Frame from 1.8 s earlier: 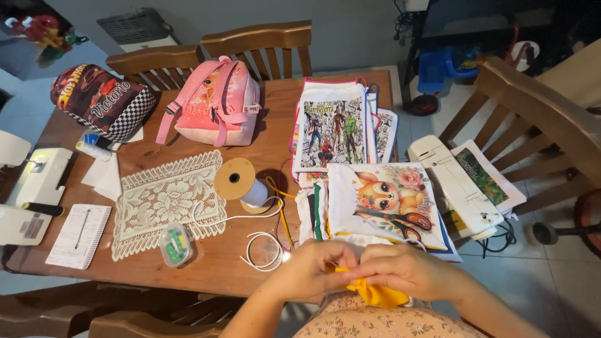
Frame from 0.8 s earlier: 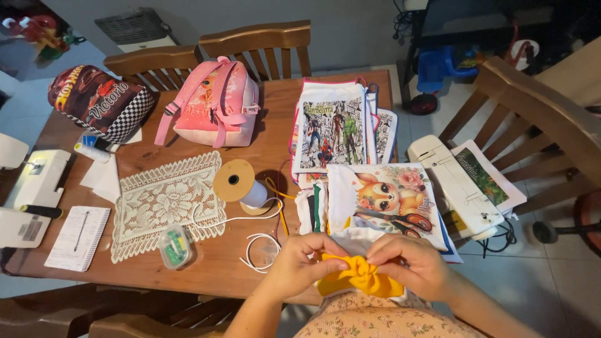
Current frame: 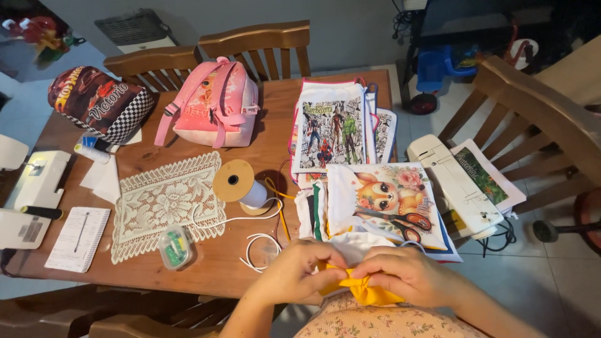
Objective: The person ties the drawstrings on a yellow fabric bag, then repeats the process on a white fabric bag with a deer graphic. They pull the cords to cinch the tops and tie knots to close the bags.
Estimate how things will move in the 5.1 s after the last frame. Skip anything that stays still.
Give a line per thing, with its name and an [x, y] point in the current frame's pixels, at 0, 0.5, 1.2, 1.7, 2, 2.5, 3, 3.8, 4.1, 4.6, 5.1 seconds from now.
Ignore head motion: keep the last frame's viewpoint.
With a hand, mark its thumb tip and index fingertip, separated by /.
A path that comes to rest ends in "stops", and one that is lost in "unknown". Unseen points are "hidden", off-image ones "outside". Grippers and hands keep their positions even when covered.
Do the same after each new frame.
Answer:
yellow and white drawstring bag with deer print: [362, 272] [362, 274] [354, 251] [356, 253] [354, 250] [358, 252] [366, 207] [355, 269] [359, 273] [353, 261] [358, 258]
left hand: [346, 275]/[345, 273] [344, 278]/[343, 281] [347, 253]/[346, 256] [348, 264]/[341, 249] [349, 258]/[346, 258] [351, 256]/[345, 260] [322, 244]/[321, 245] [348, 270]/[346, 268] [356, 279]/[340, 265] [355, 270]/[352, 267] [351, 262]/[346, 266]
right hand: [370, 278]/[354, 273] [365, 282]/[350, 282] [367, 264]/[352, 248] [358, 263]/[351, 259] [360, 261]/[358, 254] [364, 259]/[354, 251] [418, 182]/[407, 167] [360, 268]/[357, 267] [359, 286]/[350, 275] [363, 270]/[362, 266] [374, 268]/[368, 260]

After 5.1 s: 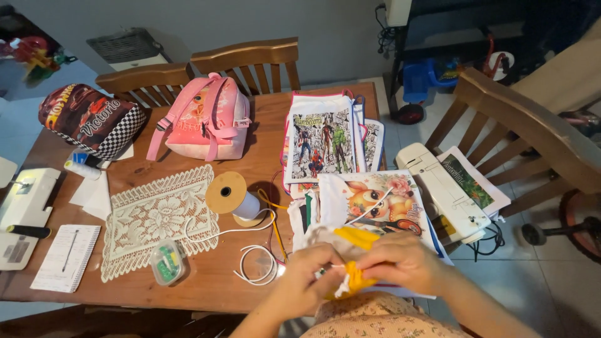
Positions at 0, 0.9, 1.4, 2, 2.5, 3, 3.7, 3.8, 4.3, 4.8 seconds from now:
yellow and white drawstring bag with deer print: [349, 264] [357, 276] [361, 277] [361, 264] [354, 227] [352, 264] [357, 271] [357, 267] [358, 273] [378, 242]
left hand: [342, 267]/[339, 272] [356, 282]/[346, 255] [354, 282]/[343, 258] [331, 252]/[329, 258] [350, 259]/[347, 261] [355, 273]/[341, 256] [356, 279]/[354, 257] [352, 273]/[354, 262] [354, 280]/[346, 285] [320, 258]/[317, 261]
right hand: [365, 273]/[359, 265] [358, 276]/[347, 270] [360, 272]/[341, 258] [368, 255]/[364, 252] [372, 262]/[355, 245] [357, 269]/[348, 266] [361, 273]/[355, 271] [364, 269]/[359, 266] [359, 279]/[352, 276] [416, 225]/[413, 211]

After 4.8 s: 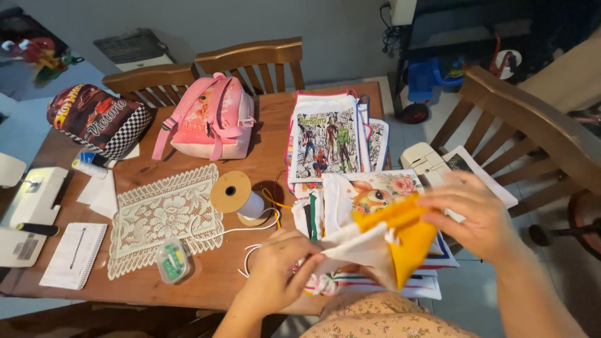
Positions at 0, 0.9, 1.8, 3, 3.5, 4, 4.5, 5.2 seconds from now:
yellow and white drawstring bag with deer print: [382, 243] [360, 252] [363, 258] [353, 249] [356, 264] [363, 248] [346, 247] [352, 255]
left hand: [324, 259]/[321, 262] [349, 266]/[349, 268] [351, 270]/[344, 276] [344, 257]/[343, 258] [351, 268]/[349, 261] [327, 247]/[326, 251] [360, 272]/[349, 253] [353, 266]/[352, 253]
right hand: [421, 226]/[417, 212] [367, 264]/[367, 261] [370, 264]/[367, 260] [365, 253]/[361, 250] [363, 272]/[359, 267] [389, 242]/[387, 242] [367, 270]/[356, 260] [371, 262]/[359, 256]

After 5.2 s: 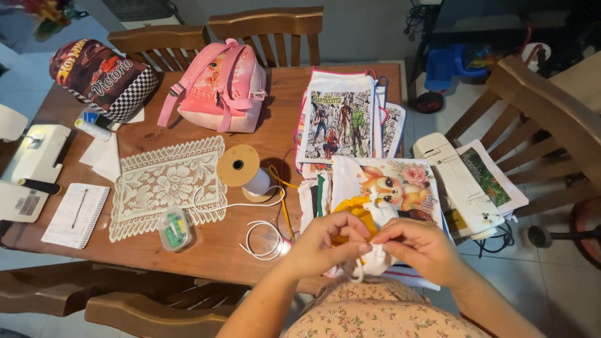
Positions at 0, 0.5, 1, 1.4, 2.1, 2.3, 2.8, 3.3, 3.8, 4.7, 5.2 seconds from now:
yellow and white drawstring bag with deer print: [364, 239] [374, 250] [376, 253] [374, 232] [376, 233] [374, 236] [401, 224] [398, 208] [376, 191] stops
left hand: [366, 251]/[366, 238] [367, 237]/[369, 238] [371, 232]/[373, 232] [368, 233]/[370, 230] [367, 247]/[373, 237] [369, 244]/[367, 239] [305, 224]/[296, 225] [279, 182]/[275, 184] [298, 242]/[296, 244] [346, 245]/[347, 245] [324, 225]/[324, 226]
right hand: [384, 248]/[372, 241] [399, 241]/[390, 239] [398, 239]/[390, 236] [395, 235]/[387, 232] [386, 246]/[379, 235] [387, 249]/[380, 240] [437, 248]/[449, 229] [441, 192]/[443, 180] [423, 227]/[413, 215] [358, 247]/[349, 235] [352, 248]/[353, 245]

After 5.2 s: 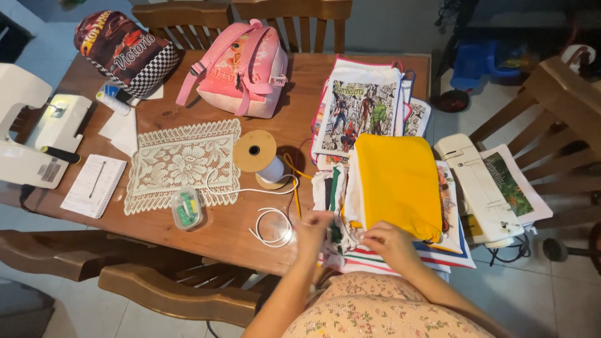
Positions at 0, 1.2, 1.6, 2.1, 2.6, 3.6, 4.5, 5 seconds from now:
yellow and white drawstring bag with deer print: [396, 188] [394, 188] [395, 186] [397, 185] [395, 185] [369, 210] [365, 204] [364, 205]
left hand: [335, 217]/[335, 218] [347, 225]/[345, 232] [381, 226]/[390, 226] [393, 235]/[400, 235] [394, 239]/[394, 241] [373, 236]/[376, 232] [374, 232]/[373, 232] [374, 239]/[378, 234]
right hand: [361, 243]/[363, 240] [382, 254]/[376, 249] [387, 239]/[383, 235] [399, 233]/[396, 231] [403, 238]/[398, 230] [387, 246]/[384, 241] [384, 232]/[383, 229] [380, 237]/[382, 235]

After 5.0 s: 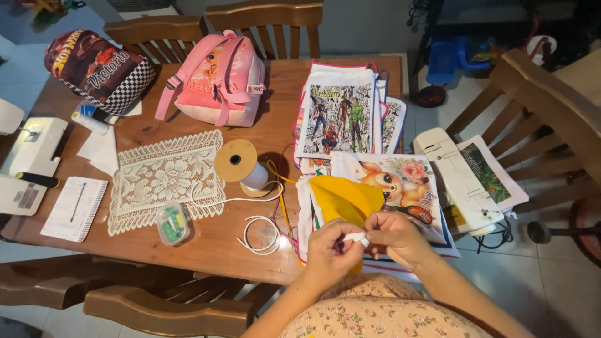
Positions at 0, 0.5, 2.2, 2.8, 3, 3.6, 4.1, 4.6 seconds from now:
yellow and white drawstring bag with deer print: [346, 207] [346, 209] [366, 251] [325, 246] [336, 256] [335, 264] [327, 259] [383, 240]
left hand: [358, 239]/[360, 234] [359, 240]/[357, 237] [437, 301]/[411, 315] [404, 335]/[380, 325] outside/[365, 334] outside [382, 334]/[377, 334] [350, 248]/[362, 223]
right hand: [364, 236]/[367, 235] [370, 241]/[371, 238] [435, 322]/[427, 292] [421, 330]/[447, 330] outside outside outside [410, 254]/[389, 226]

